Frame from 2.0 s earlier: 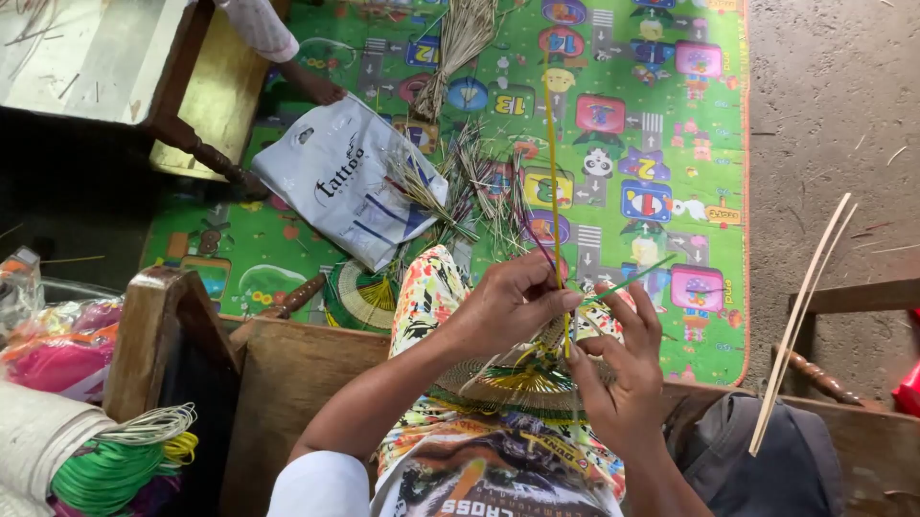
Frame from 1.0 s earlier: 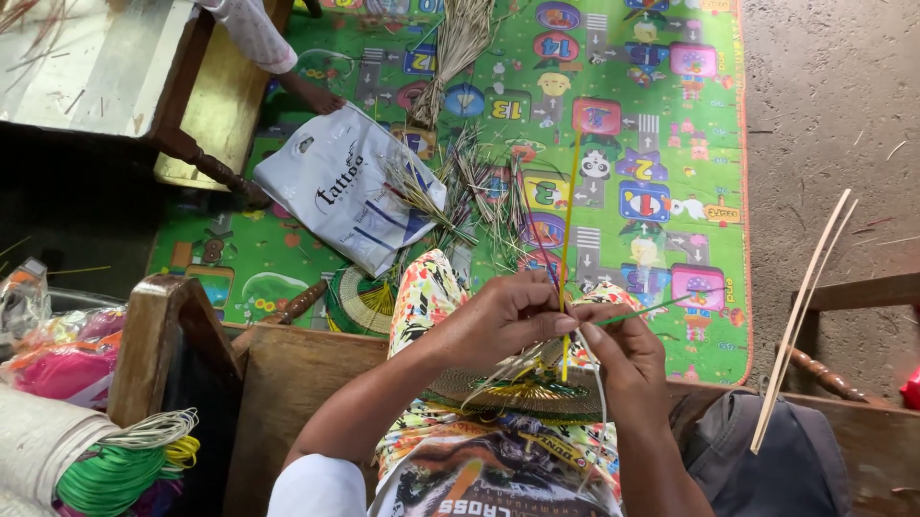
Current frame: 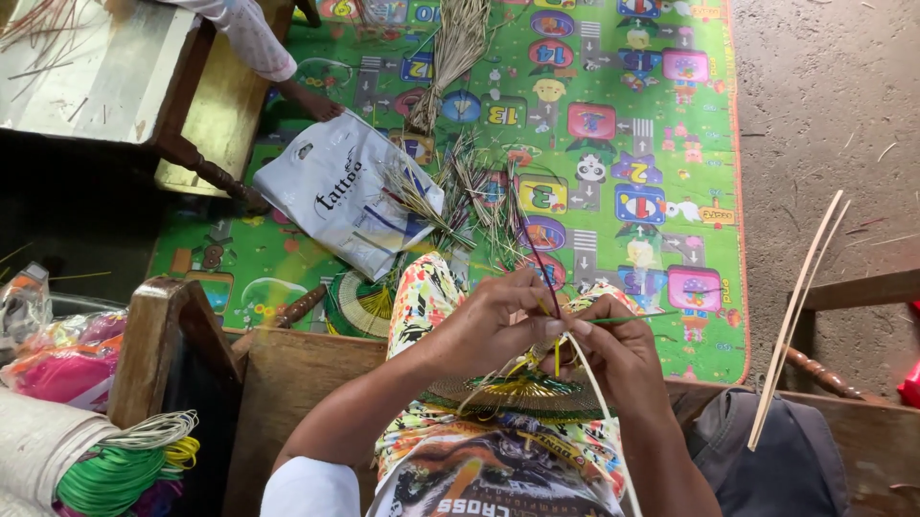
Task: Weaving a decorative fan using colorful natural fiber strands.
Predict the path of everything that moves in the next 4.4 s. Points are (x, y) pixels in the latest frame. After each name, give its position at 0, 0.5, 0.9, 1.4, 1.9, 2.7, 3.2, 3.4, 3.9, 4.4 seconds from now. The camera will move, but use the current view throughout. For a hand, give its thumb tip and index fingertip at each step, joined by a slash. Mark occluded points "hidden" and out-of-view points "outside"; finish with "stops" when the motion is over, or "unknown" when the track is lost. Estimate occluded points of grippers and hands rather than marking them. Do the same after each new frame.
woven fan with green and yellow trim and braided handle: (520, 395) (511, 390) (505, 391) (494, 398) (533, 414) (530, 410) (495, 400) (502, 400) (516, 406) (523, 405)
left hand: (561, 330)/(554, 336) (573, 339)/(559, 331) (559, 302)/(522, 311) (535, 350)/(516, 356) (564, 382)/(551, 382) (545, 381)/(520, 373) (673, 354)/(648, 350) (711, 374)/(671, 368) (564, 377)/(552, 369) (552, 374)/(554, 370)
right hand: (576, 325)/(573, 333) (572, 346)/(573, 331) (571, 364)/(579, 350) (570, 370)/(576, 346) (574, 376)/(572, 356) (575, 376)/(585, 349) (563, 384)/(548, 395) (585, 378)/(571, 347) (584, 366)/(575, 373) (577, 356)/(569, 359)

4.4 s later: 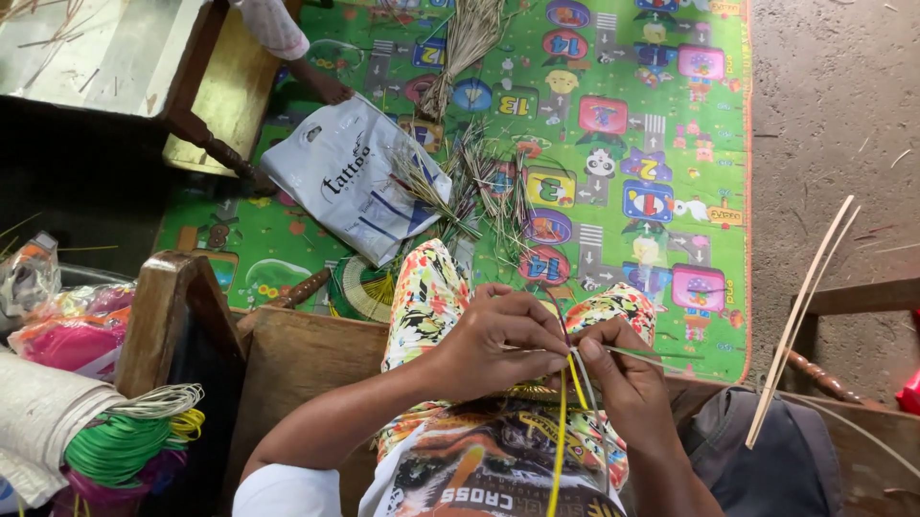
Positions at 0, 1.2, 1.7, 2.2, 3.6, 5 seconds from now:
woven fan with green and yellow trim and braided handle: (532, 392) (531, 398) (505, 384) (504, 392) (550, 403) hidden
left hand: (563, 363)/(566, 359) (569, 361)/(565, 341) (579, 330)/(560, 347) (587, 355)/(560, 364) (563, 415)/(566, 398) (678, 386)/(640, 403)
right hand: (587, 346)/(579, 350) (591, 339)/(576, 345) (595, 349)/(580, 355) (580, 374)/(584, 356) (620, 396)/(614, 390) (595, 391)/(595, 366)

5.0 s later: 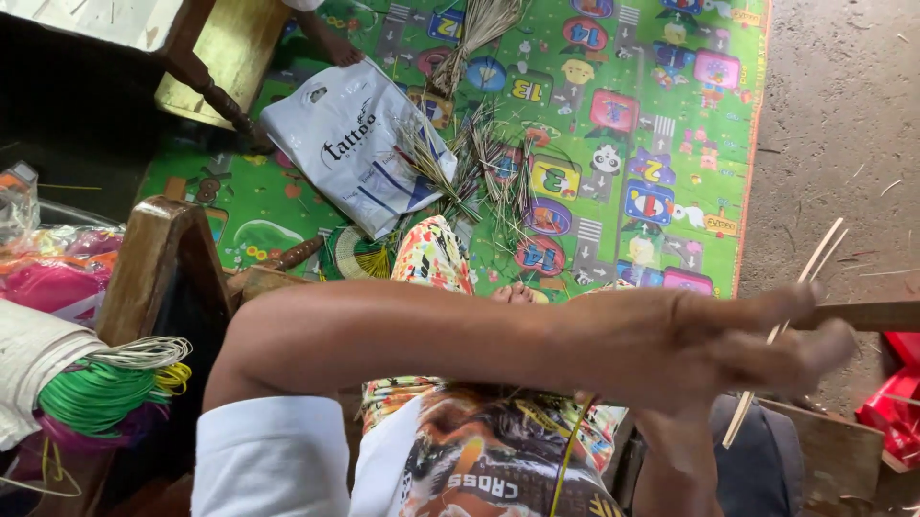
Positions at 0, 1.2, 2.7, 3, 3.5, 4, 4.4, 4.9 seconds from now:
woven fan with green and yellow trim and braided handle: hidden (565, 368) (504, 333) (498, 337) (541, 302) (529, 306) (526, 308) (526, 314)
left hand: (699, 381)/(659, 394) (600, 359)/(586, 343) (537, 216)/(521, 230) (529, 222)/(511, 234) (547, 211)/(565, 178) (562, 216)/(575, 204) (562, 228)/(572, 243) (599, 239)/(599, 248)
right hand: (605, 380)/(607, 356) (616, 346)/(607, 356) (508, 273)/(528, 258) (498, 266)/(525, 260) (586, 211)/(602, 191) (580, 214)/(578, 203) (557, 229)/(557, 225) (608, 248)/(587, 232)

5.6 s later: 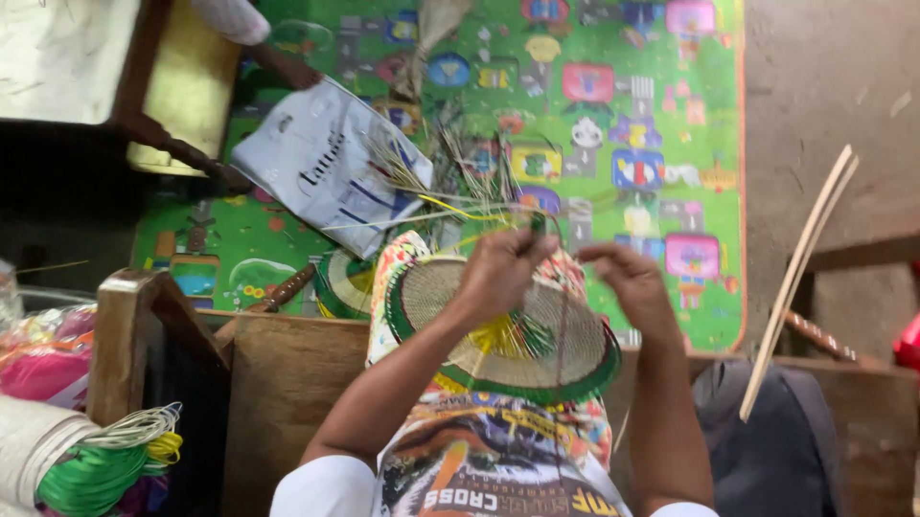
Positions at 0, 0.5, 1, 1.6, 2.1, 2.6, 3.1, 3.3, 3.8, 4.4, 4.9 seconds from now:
woven fan with green and yellow trim and braided handle: (503, 327) (512, 324) (513, 328) (493, 334) (478, 332) stops
curved knife with dark wooden handle: hidden hidden (657, 420) (639, 269) (620, 257) (571, 219) (568, 214) (568, 215) (572, 216) (568, 221) (565, 218)
left hand: (557, 247)/(553, 264) (551, 232)/(546, 257) (556, 251)/(531, 286) (544, 283)/(519, 312) (528, 289)/(494, 316) (533, 305)/(537, 301) (551, 300)/(536, 291) (567, 287)/(551, 295) (540, 275)/(542, 274) (533, 290)/(541, 291) (548, 292)/(545, 299)
right hand: (593, 266)/(581, 252) (636, 407)/(648, 406) (687, 413)/(694, 399) (644, 281)/(627, 256) (622, 271)/(606, 242) (564, 239)/(542, 215) (560, 232)/(543, 209) (557, 234)/(539, 211) (565, 235)/(545, 210) stops

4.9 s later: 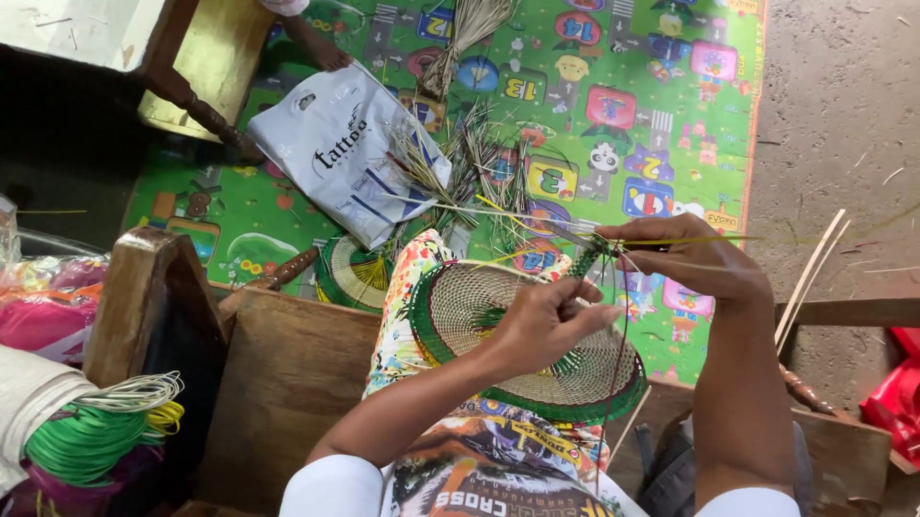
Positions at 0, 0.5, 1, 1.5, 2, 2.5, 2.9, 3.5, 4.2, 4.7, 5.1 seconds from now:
curved knife with dark wooden handle: (621, 243) (621, 240) (617, 236) (621, 239) (618, 241) (619, 241) (625, 240) (634, 256) (737, 289) (636, 201) (629, 163)
left hand: (610, 314)/(600, 320) (592, 296)/(567, 313) (670, 306)/(652, 327) (547, 289)/(544, 313) (592, 261)/(596, 265) (586, 269)/(575, 277) (549, 240)/(557, 241) (579, 221)/(608, 184) (586, 209)/(584, 205) (592, 203)/(588, 203) (594, 202)/(588, 200)
right hand: (618, 263)/(597, 236) (619, 261)/(601, 235) (621, 251)/(599, 232) (616, 260)/(598, 237) (615, 261)/(597, 237) (613, 259)/(595, 234) (617, 257)/(601, 235) (623, 288)/(600, 218) (767, 245)/(743, 257) (641, 176)/(638, 154) (638, 123)/(633, 116)

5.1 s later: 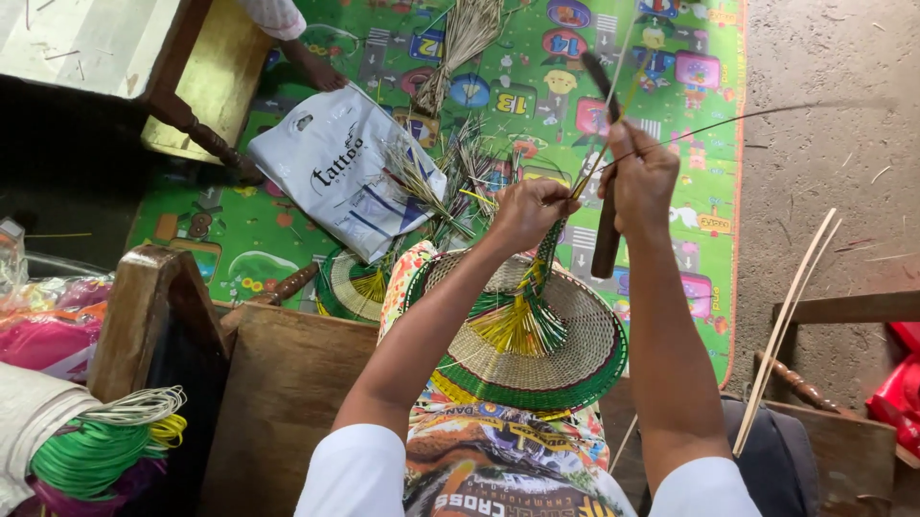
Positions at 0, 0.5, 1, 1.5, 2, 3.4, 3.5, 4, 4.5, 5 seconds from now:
curved knife with dark wooden handle: (612, 165) (632, 223) (611, 193) (596, 159) (625, 198) (577, 174) (578, 168) (610, 135) (653, 253) (573, 200)
left hand: (581, 204)/(576, 202) (554, 196)/(552, 197) (563, 192)/(557, 195) (564, 194)/(560, 194) (550, 188)/(546, 189) (560, 194)/(556, 193) (558, 194)/(557, 192) (565, 191)/(563, 197) (538, 190)/(537, 194) (553, 191)/(547, 195)
right hand: (618, 127)/(613, 120) (661, 136)/(640, 120) (604, 163)/(609, 147) (601, 119)/(593, 116) (648, 133)/(637, 101) (557, 144)/(565, 130) (562, 131)/(563, 131) (606, 85)/(597, 76) (665, 203)/(653, 172) (561, 170)/(558, 151)

